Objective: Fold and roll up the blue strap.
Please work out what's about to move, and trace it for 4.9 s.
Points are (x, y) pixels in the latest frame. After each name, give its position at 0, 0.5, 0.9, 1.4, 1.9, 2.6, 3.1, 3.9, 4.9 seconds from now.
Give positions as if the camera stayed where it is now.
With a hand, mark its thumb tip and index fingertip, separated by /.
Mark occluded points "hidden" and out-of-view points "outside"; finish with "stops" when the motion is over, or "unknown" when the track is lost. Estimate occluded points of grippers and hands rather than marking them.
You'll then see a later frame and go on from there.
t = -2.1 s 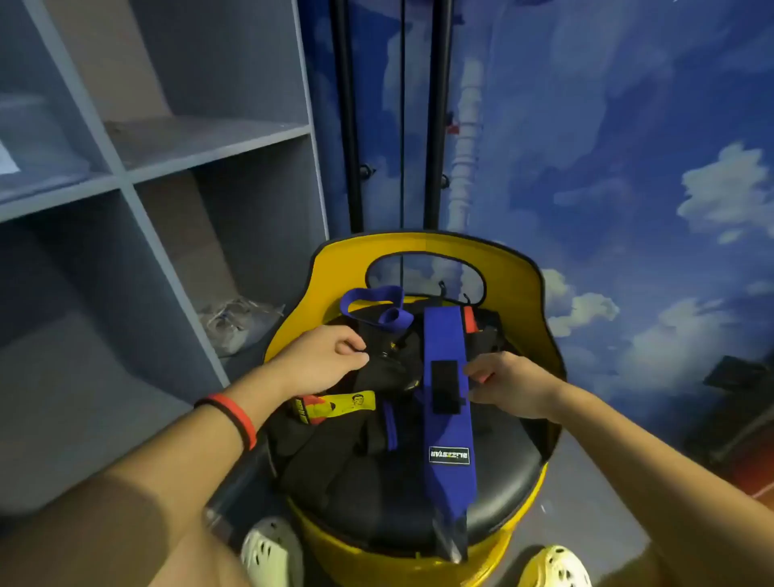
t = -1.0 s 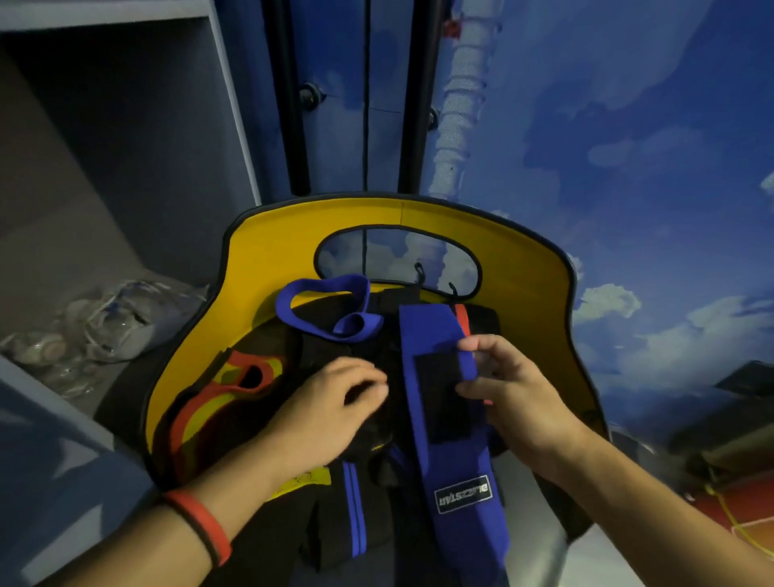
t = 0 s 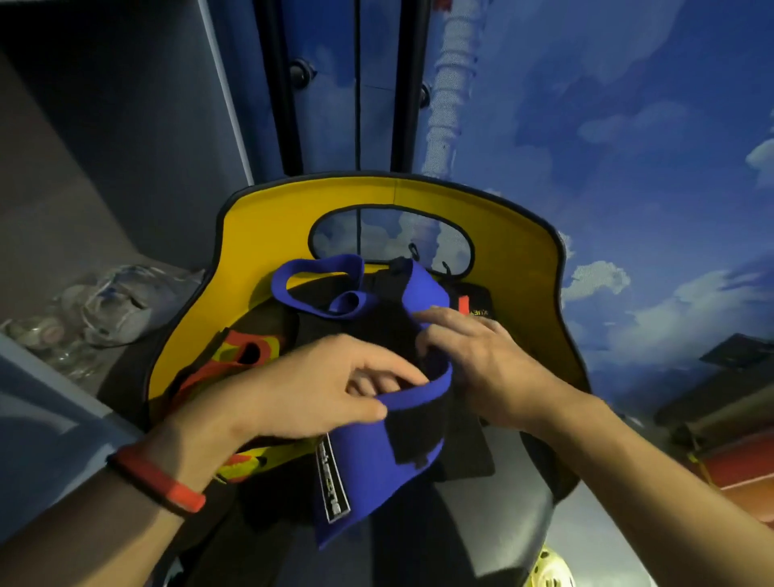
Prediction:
blue wrist strap: (411, 418) (415, 288) (368, 352) (370, 437) (404, 474) (442, 452) stops
blue wrist strap: (321, 286) (321, 286) (321, 286) (321, 286) (321, 286) (321, 286) (350, 274) (405, 298) (425, 423)
left hand: (379, 404)/(427, 374) (383, 327)/(397, 376) (342, 299)/(308, 257) (338, 317)/(330, 254) (385, 425)/(418, 355) (342, 348)/(353, 320) (358, 305)/(372, 274) (368, 350)/(360, 338) (415, 430)/(422, 383)
right hand: (447, 379)/(414, 354) (472, 266)/(471, 286) (393, 354)/(413, 374) (391, 481)/(373, 473) (446, 325)/(444, 336) (480, 380)/(463, 333) (452, 336)/(456, 307) (442, 293)/(450, 284) (429, 380)/(431, 353)

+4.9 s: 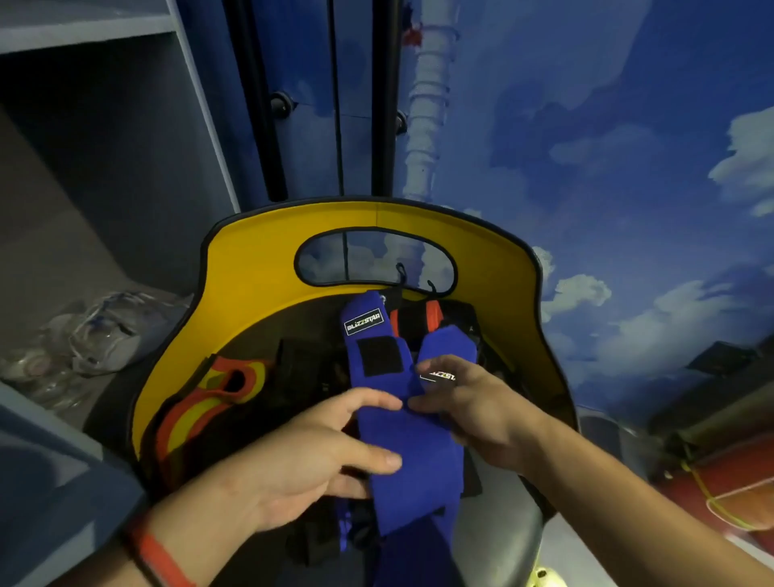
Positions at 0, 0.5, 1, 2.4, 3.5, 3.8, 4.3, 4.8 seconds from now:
blue wrist strap: (447, 514) (447, 514) (469, 486) (446, 460) (476, 470) (538, 457) (525, 444) (498, 430)
blue wrist strap: (405, 448) (381, 476) (429, 473) (439, 461) (461, 462) (516, 451) (506, 441) (482, 431)
pile of mostly black straps: (296, 387) (296, 387) (296, 387) (296, 387) (296, 387) (326, 390) (322, 414) (308, 425)
left hand: (395, 455)/(402, 406) (376, 408)/(367, 338) (404, 432)/(420, 394) (417, 352)/(428, 336) (409, 314)/(430, 310) (436, 467)/(471, 393) (375, 404)/(378, 344) (425, 296)/(421, 298)
right hand: (410, 403)/(412, 375) (416, 381)/(420, 385) (462, 368)/(465, 351) (475, 340)/(461, 336) (477, 347)/(468, 340) (510, 344)/(497, 333) (509, 329)/(502, 312) (481, 319)/(478, 300)

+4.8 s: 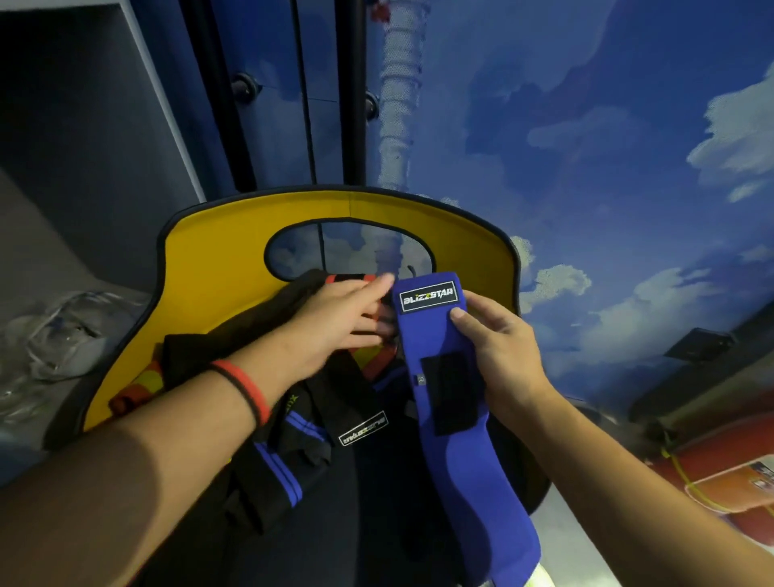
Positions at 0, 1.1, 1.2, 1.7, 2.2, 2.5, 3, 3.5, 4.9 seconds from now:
blue wrist strap: (460, 436) (482, 453) (479, 457) (464, 448) (487, 486) (488, 486) (460, 481) (435, 483) (450, 466)
blue wrist strap: (457, 430) (482, 453) (479, 457) (464, 448) (487, 486) (488, 486) (460, 481) (435, 483) (450, 466)
pile of mostly black straps: (272, 430) (248, 379) (244, 372) (217, 350) (225, 344) (225, 344) (220, 394) (217, 386) (217, 363)
rolled red-edged black wrap: (348, 282) (351, 299) (349, 298) (289, 284) (317, 284) stops
black wrap with yellow lettering: (416, 309) (416, 309) (409, 299) (396, 299) (397, 294) (386, 289) (263, 302) (271, 316) (271, 316)
left hand: (396, 289)/(393, 291) (416, 409)/(423, 390) (394, 385)/(401, 367) (308, 342)/(281, 331) (366, 337)/(403, 303) (366, 341)/(393, 302) (243, 304)/(223, 261) (257, 489)/(293, 408) (392, 338)/(398, 320)
right hand: (455, 311)/(452, 292) (455, 336)/(477, 302) (454, 335)/(478, 303) (438, 321)/(464, 289) (419, 396)/(432, 369) (419, 388)/(434, 360) (390, 373)/(411, 339) (383, 357)/(412, 341) (395, 340)/(409, 335)

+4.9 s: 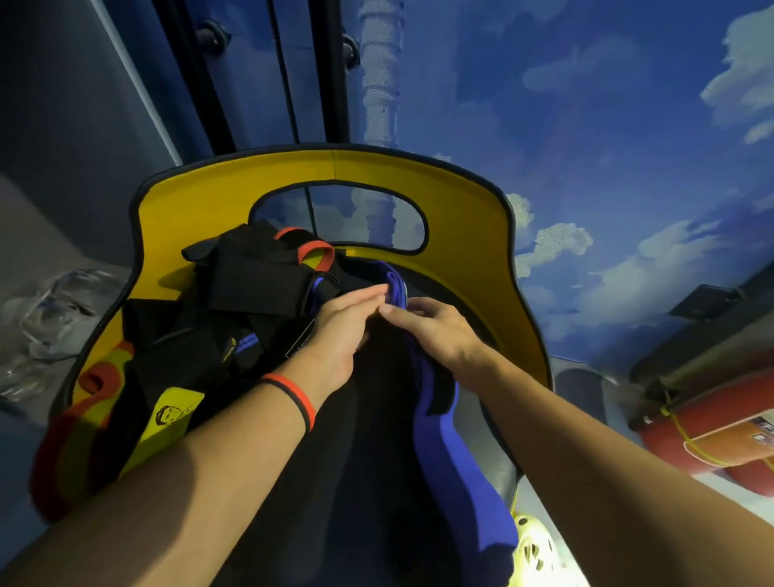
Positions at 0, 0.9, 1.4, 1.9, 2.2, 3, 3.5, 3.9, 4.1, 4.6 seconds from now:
blue wrist strap: (441, 430) (409, 397) (401, 403) (420, 426) (405, 347) (409, 422) (420, 471) (405, 495) stops
blue wrist strap: (441, 430) (409, 397) (401, 403) (420, 426) (405, 347) (409, 422) (420, 471) (405, 495) stops
left hand: (381, 304)/(388, 285) (370, 269)/(373, 271) (368, 275)/(361, 282) (380, 301)/(376, 271) (403, 320)/(404, 318) (417, 376)/(398, 324) (416, 379)/(402, 346) (437, 385)/(398, 331) (437, 383)/(399, 331) (396, 495)/(397, 496)
right hand: (384, 305)/(400, 300) (402, 293)/(372, 315) (385, 339)/(404, 284) (372, 399)/(409, 343) (382, 395)/(407, 353) (378, 476)/(411, 415) (385, 552)/(419, 473) (338, 570)/(405, 465) outside/(397, 508) outside/(396, 525)

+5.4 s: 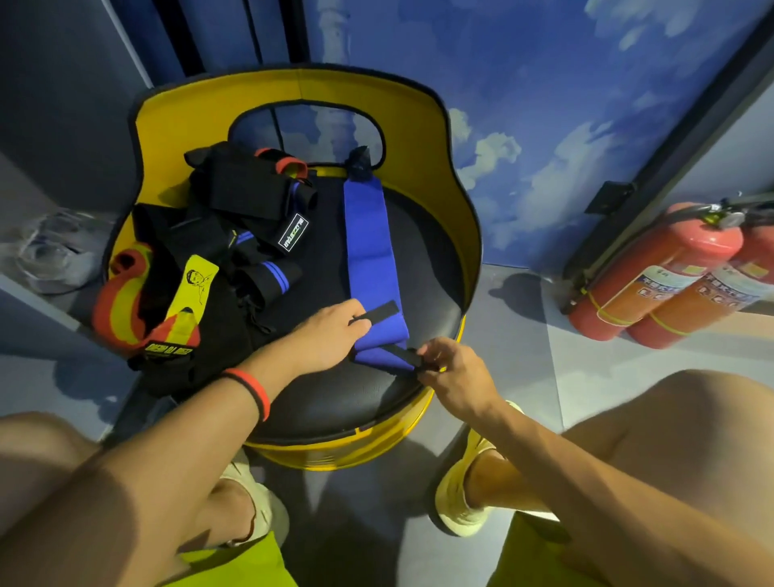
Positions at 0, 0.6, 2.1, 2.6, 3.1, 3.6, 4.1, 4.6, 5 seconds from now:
blue wrist strap: (373, 272) (375, 281) (366, 287) (366, 287) (366, 280) (367, 277) stops
blue wrist strap: (373, 272) (375, 281) (366, 287) (366, 287) (366, 280) (367, 277) stops
left hand: (365, 320)/(357, 332) (378, 342)/(378, 336) (365, 382)/(362, 373) (360, 370)/(359, 367) (347, 381)/(364, 376) (362, 374)/(363, 368) (361, 362)/(360, 360) (361, 379)/(363, 363) (358, 356)/(358, 349)
right hand: (421, 376)/(418, 361) (401, 403)/(386, 392) (397, 380)/(392, 381) (391, 388)/(390, 377) (384, 375)/(385, 370) (380, 366)/(385, 363) (408, 392)/(382, 373) (395, 381)/(383, 364) (390, 364)/(386, 348)

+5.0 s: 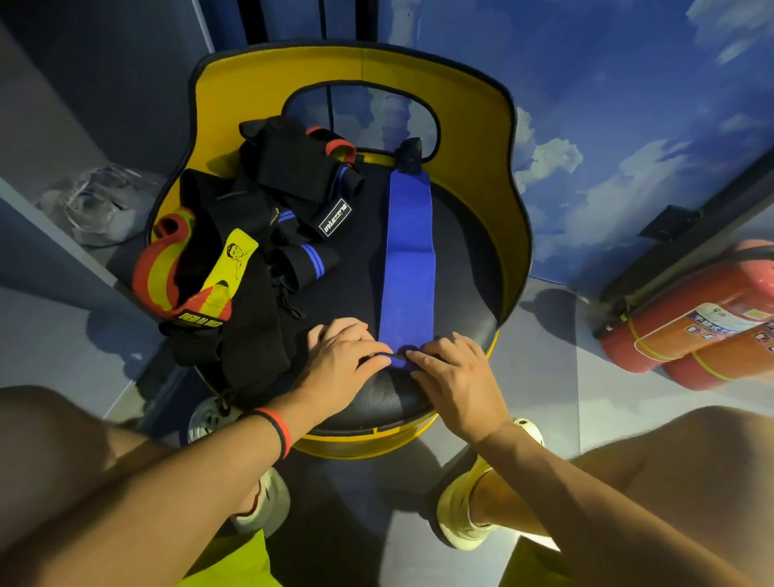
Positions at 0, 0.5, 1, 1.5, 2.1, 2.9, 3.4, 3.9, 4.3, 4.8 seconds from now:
blue wrist strap: (409, 272) (408, 269) (409, 272) (407, 284) (402, 278) (404, 283) (408, 290) (411, 285) (409, 280) (405, 302)
blue wrist strap: (409, 272) (408, 269) (409, 272) (407, 284) (402, 278) (404, 283) (408, 290) (411, 285) (409, 280) (405, 302)
left hand: (385, 354)/(385, 347) (388, 336)/(379, 337) (396, 356)/(381, 336) (393, 353)/(376, 349) (394, 350)/(379, 328) (393, 355)/(383, 325) (395, 344)/(376, 358) (400, 328)/(383, 312) (398, 318)/(380, 320) (390, 330)/(376, 333)
right hand: (418, 368)/(415, 350) (418, 344)/(421, 336) (414, 358)/(421, 337) (418, 362)/(420, 350) (415, 333)/(423, 331) (424, 354)/(425, 337) (427, 354)/(424, 337) (425, 333)/(426, 319) (416, 355)/(417, 321) (420, 354)/(410, 329)

